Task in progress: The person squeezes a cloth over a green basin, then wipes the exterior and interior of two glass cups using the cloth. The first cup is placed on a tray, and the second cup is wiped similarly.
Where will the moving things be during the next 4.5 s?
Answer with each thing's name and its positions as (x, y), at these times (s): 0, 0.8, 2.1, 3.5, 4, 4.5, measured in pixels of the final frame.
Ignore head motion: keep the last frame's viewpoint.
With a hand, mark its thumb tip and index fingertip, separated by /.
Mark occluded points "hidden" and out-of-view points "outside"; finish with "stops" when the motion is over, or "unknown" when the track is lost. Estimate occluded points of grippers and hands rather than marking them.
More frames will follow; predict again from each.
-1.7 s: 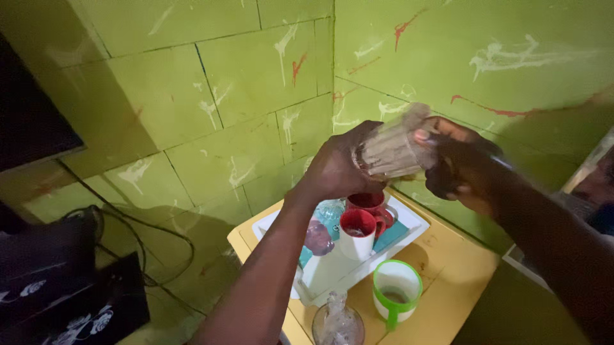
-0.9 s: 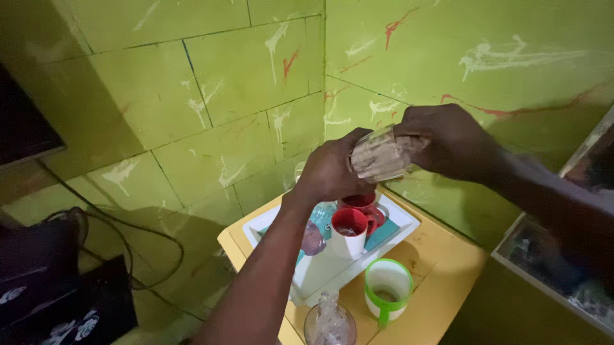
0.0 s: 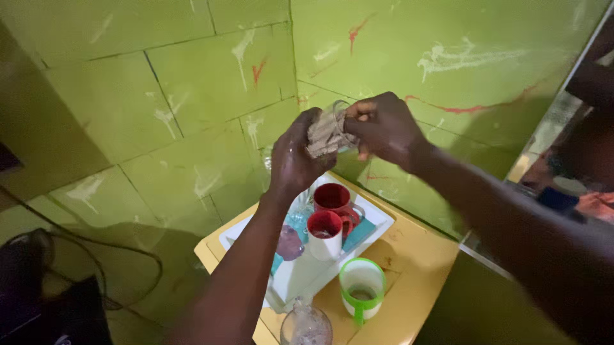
clear ribbed footed glass: (319, 139) (345, 140) (354, 152) (332, 132) (323, 134) (337, 144)
beige cloth: (328, 134) (350, 142) (357, 153) (350, 118) (324, 134) (341, 141)
left hand: (334, 158)/(318, 112) (359, 158)/(336, 113) (359, 181)/(346, 129) (335, 166)/(317, 113) (339, 161)/(315, 114) (346, 171)/(325, 124)
right hand: (344, 126)/(345, 133) (352, 132)/(357, 130) (359, 155)/(360, 145) (360, 104)/(365, 99) (335, 132)/(329, 117) (347, 119)/(359, 123)

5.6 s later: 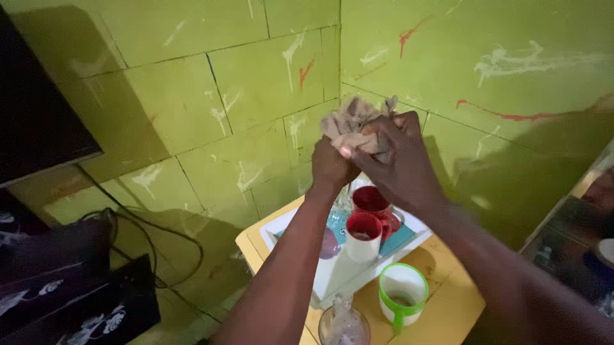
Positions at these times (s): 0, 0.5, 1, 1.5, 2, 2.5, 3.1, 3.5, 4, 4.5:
clear ribbed footed glass: (345, 158) (363, 139) (364, 159) (367, 152) (366, 150) (366, 149) (352, 132) (375, 136) (378, 142) (362, 150)
beige cloth: (353, 125) (398, 87) (385, 101) (398, 93) (397, 125) (400, 106) (383, 169) (415, 124) (413, 92) (399, 96)
left hand: (367, 152)/(352, 137) (388, 136)/(368, 116) (352, 110)/(356, 124) (349, 109)/(369, 113) (383, 113)/(351, 125) (375, 113)/(359, 119) (358, 107)/(354, 113) (374, 103)/(359, 118) (365, 92)/(381, 106) (352, 105)/(349, 123)
right hand: (349, 157)/(368, 134) (420, 82)/(401, 80) (373, 118)/(380, 110) (389, 91)/(371, 81) (384, 143)/(393, 121) (401, 97)/(402, 83) (365, 178)/(370, 161) (392, 121)/(409, 104) (398, 80)/(410, 76) (380, 91)/(401, 73)

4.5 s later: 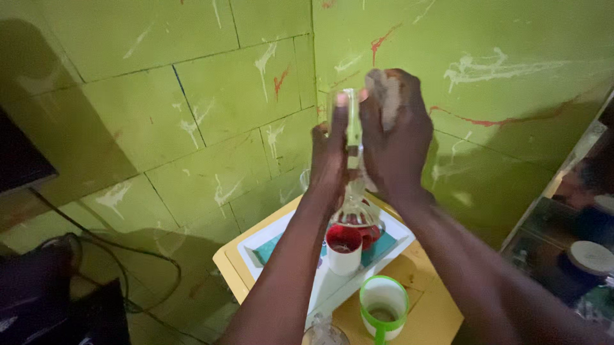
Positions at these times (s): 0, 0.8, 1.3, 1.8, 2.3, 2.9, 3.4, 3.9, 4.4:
clear ribbed footed glass: (351, 153) (339, 134) (323, 124) (307, 140) (298, 145) (314, 159) (300, 158) (306, 159) (294, 169)
beige cloth: (386, 99) (361, 171) (361, 153) (368, 160) (347, 164) (340, 172) (336, 180) (346, 195) (335, 199)
left hand: (339, 108)/(337, 126) (352, 102)/(340, 97) (335, 104)/(322, 109) (286, 109)/(301, 116) (272, 126)/(299, 130) (298, 140)/(338, 137) (277, 137)/(308, 139) (285, 132)/(304, 136) (278, 145)/(297, 149)
right hand: (365, 94)/(388, 75) (371, 125)/(371, 152) (352, 141)/(364, 135) (399, 141)/(388, 138) (351, 175)/(365, 151) (344, 172)/(356, 143) (336, 181)/(344, 175) (354, 208)/(341, 172) (336, 187)/(332, 173)

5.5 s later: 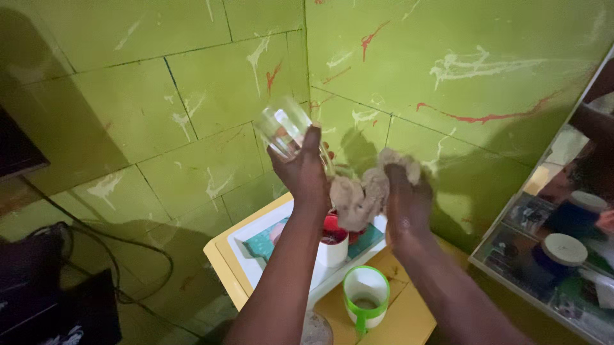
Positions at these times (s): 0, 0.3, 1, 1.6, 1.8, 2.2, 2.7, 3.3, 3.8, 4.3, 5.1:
clear ribbed footed glass: (295, 139) (333, 145) (366, 161) (363, 162) (354, 158) (336, 155) (342, 164) (339, 159) (350, 170) (339, 161) (354, 152)
beige cloth: (367, 192) (361, 163) (410, 154) (399, 185) (403, 183) (372, 172) (386, 113) (357, 167) (371, 173) (358, 175) (357, 178)
left hand: (314, 130)/(281, 129) (344, 132)/(339, 128) (390, 175)/(374, 137) (385, 184)/(364, 129) (382, 178)/(348, 130) (316, 133)/(349, 132) (314, 157)/(344, 150) (315, 152)/(338, 150) (330, 158)/(353, 156) (313, 139)/(340, 136) (334, 132)/(358, 134)
right hand: (391, 160)/(388, 161) (352, 160)/(363, 142) (373, 121)/(376, 106) (367, 154)/(368, 145) (376, 140)/(378, 131) (353, 142)/(354, 131) (370, 97)/(383, 82) (361, 170)/(369, 155) (372, 182)/(366, 153) (379, 208)/(375, 157) (352, 179)/(356, 172)

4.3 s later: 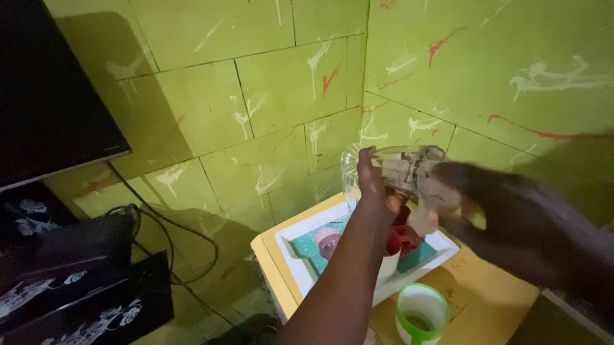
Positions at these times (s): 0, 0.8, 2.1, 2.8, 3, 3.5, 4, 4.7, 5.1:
clear ribbed footed glass: (395, 171) (409, 162) (423, 151) (405, 150) (400, 149) (406, 153) (401, 151) (412, 151) (416, 157)
beige cloth: (422, 187) (416, 190) (432, 164) (420, 160) (408, 158) (420, 164) (431, 163) (429, 161) (426, 171)
left hand: (372, 146)/(399, 145) (390, 140)/(416, 145) (401, 121)/(416, 128) (383, 119)/(401, 124) (376, 123)/(392, 129) (386, 121)/(400, 124) (373, 126)/(394, 125) (388, 123)/(409, 123) (399, 126)/(408, 134)
right hand: (444, 224)/(442, 170) (412, 191)/(414, 184) (451, 194)/(450, 171) (438, 164)/(422, 158) (429, 178)/(438, 162) (427, 198)/(428, 173) (460, 162)/(448, 166) (430, 164)/(418, 176) (421, 192)/(429, 162)

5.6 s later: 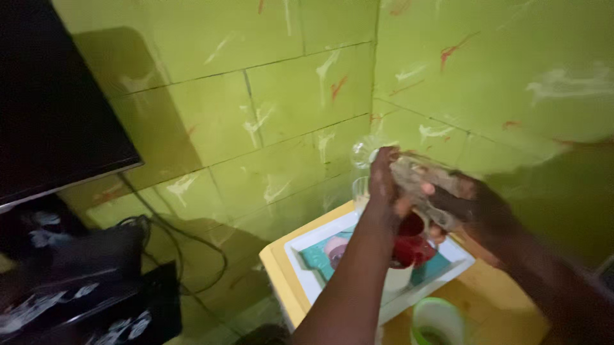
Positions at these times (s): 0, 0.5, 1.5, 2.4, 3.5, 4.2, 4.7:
clear ribbed footed glass: (411, 172) (409, 177) (411, 167) (406, 165) (398, 170) (398, 169) (424, 172)
beige cloth: (427, 187) (416, 190) (417, 179) (416, 180) (430, 187) (457, 177) (497, 150)
left hand: (392, 146)/(410, 152) (386, 145)/(407, 150) (395, 131)/(406, 135) (387, 135)/(408, 139) (375, 141)/(401, 142) (367, 146)/(398, 142) (386, 153)/(415, 148)
right hand: (426, 192)/(416, 185) (427, 217)/(416, 174) (442, 204)/(433, 175) (431, 211)/(431, 195) (452, 208)/(444, 175) (478, 177)/(459, 179) (494, 183)/(514, 159)

